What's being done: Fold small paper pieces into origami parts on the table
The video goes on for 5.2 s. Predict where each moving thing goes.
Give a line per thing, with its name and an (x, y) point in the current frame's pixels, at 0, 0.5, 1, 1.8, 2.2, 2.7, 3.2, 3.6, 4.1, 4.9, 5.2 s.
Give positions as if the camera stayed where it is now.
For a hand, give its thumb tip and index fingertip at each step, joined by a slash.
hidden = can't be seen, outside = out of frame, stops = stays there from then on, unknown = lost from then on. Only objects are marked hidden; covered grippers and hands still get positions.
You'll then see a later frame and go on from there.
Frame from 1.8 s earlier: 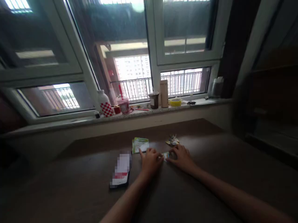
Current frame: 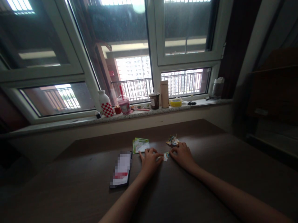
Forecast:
left hand: (163, 158)/(164, 156) (163, 158)/(164, 156) (162, 158)/(163, 156) (163, 158)/(164, 156) (163, 158)/(164, 156) (163, 158)/(164, 156) (162, 158)/(162, 155) (162, 158)/(162, 155) (160, 156)/(159, 147) (161, 157)/(164, 154) (162, 158)/(164, 154)
right hand: (170, 151)/(171, 153) (168, 155)/(171, 152) (166, 159)/(171, 152) (170, 156)/(169, 151) (169, 159)/(168, 158) (172, 151)/(171, 150) (171, 153)/(170, 151) (168, 155)/(165, 151) (168, 154)/(170, 155) (167, 157)/(167, 157) (167, 156)/(165, 156)

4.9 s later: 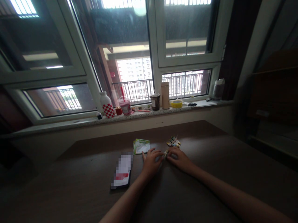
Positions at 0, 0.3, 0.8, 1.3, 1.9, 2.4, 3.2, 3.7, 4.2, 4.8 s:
right hand: (168, 158)/(168, 158) (168, 157)/(166, 158) (167, 156)/(166, 155) (167, 156)/(167, 155) (169, 155)/(167, 152) (171, 156)/(166, 151) (171, 159)/(164, 159) (171, 160)/(166, 161) stops

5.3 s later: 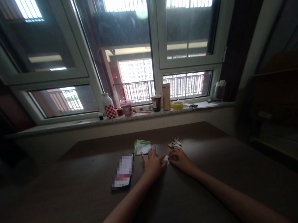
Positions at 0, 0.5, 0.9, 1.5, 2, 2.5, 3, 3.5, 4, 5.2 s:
left hand: (167, 161)/(166, 155) (167, 161)/(165, 154) (167, 161)/(165, 154) (167, 161)/(165, 154) (167, 162)/(165, 155) (165, 162)/(164, 158) (164, 162)/(163, 164) (166, 161)/(165, 156) stops
right hand: (169, 160)/(168, 161) (168, 159)/(167, 160) (168, 159)/(164, 159) (167, 160)/(163, 158) (167, 160)/(163, 157) (167, 160)/(163, 158) (168, 160)/(164, 158) (168, 160)/(164, 157) (168, 160)/(165, 155) (169, 160)/(166, 155)

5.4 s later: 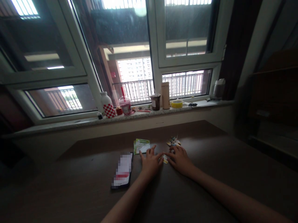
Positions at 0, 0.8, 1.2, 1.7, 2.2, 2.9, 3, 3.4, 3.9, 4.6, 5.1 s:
left hand: (163, 158)/(164, 153) (163, 159)/(162, 160) (162, 158)/(159, 159) (164, 159)/(164, 155) (164, 159)/(164, 155) (163, 159)/(163, 155) (163, 159)/(163, 153) (161, 159)/(162, 156) (158, 155)/(160, 152) (158, 155)/(160, 155) (164, 160)/(163, 155)
right hand: (168, 158)/(164, 153) (168, 158)/(165, 153) (168, 158)/(165, 153) (168, 158)/(165, 153) (168, 158)/(168, 157) (169, 158)/(170, 153) (169, 158)/(168, 155) (169, 159)/(166, 156) (170, 155)/(170, 156) (168, 159)/(167, 159) (169, 159)/(164, 159)

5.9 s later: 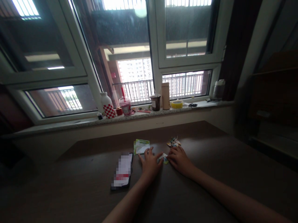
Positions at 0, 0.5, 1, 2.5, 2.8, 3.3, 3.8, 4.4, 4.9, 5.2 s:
left hand: (163, 159)/(163, 154) (164, 160)/(165, 154) (165, 159)/(164, 154) (163, 159)/(163, 161) (162, 159)/(162, 162) (164, 160)/(164, 155) stops
right hand: (169, 159)/(166, 159) (169, 159)/(164, 154) (169, 158)/(171, 157) (168, 159)/(162, 158) (168, 159)/(163, 158) (168, 159)/(163, 156) (168, 159)/(165, 155) (169, 158)/(171, 156) (171, 158)/(169, 157) (173, 158)/(169, 157)

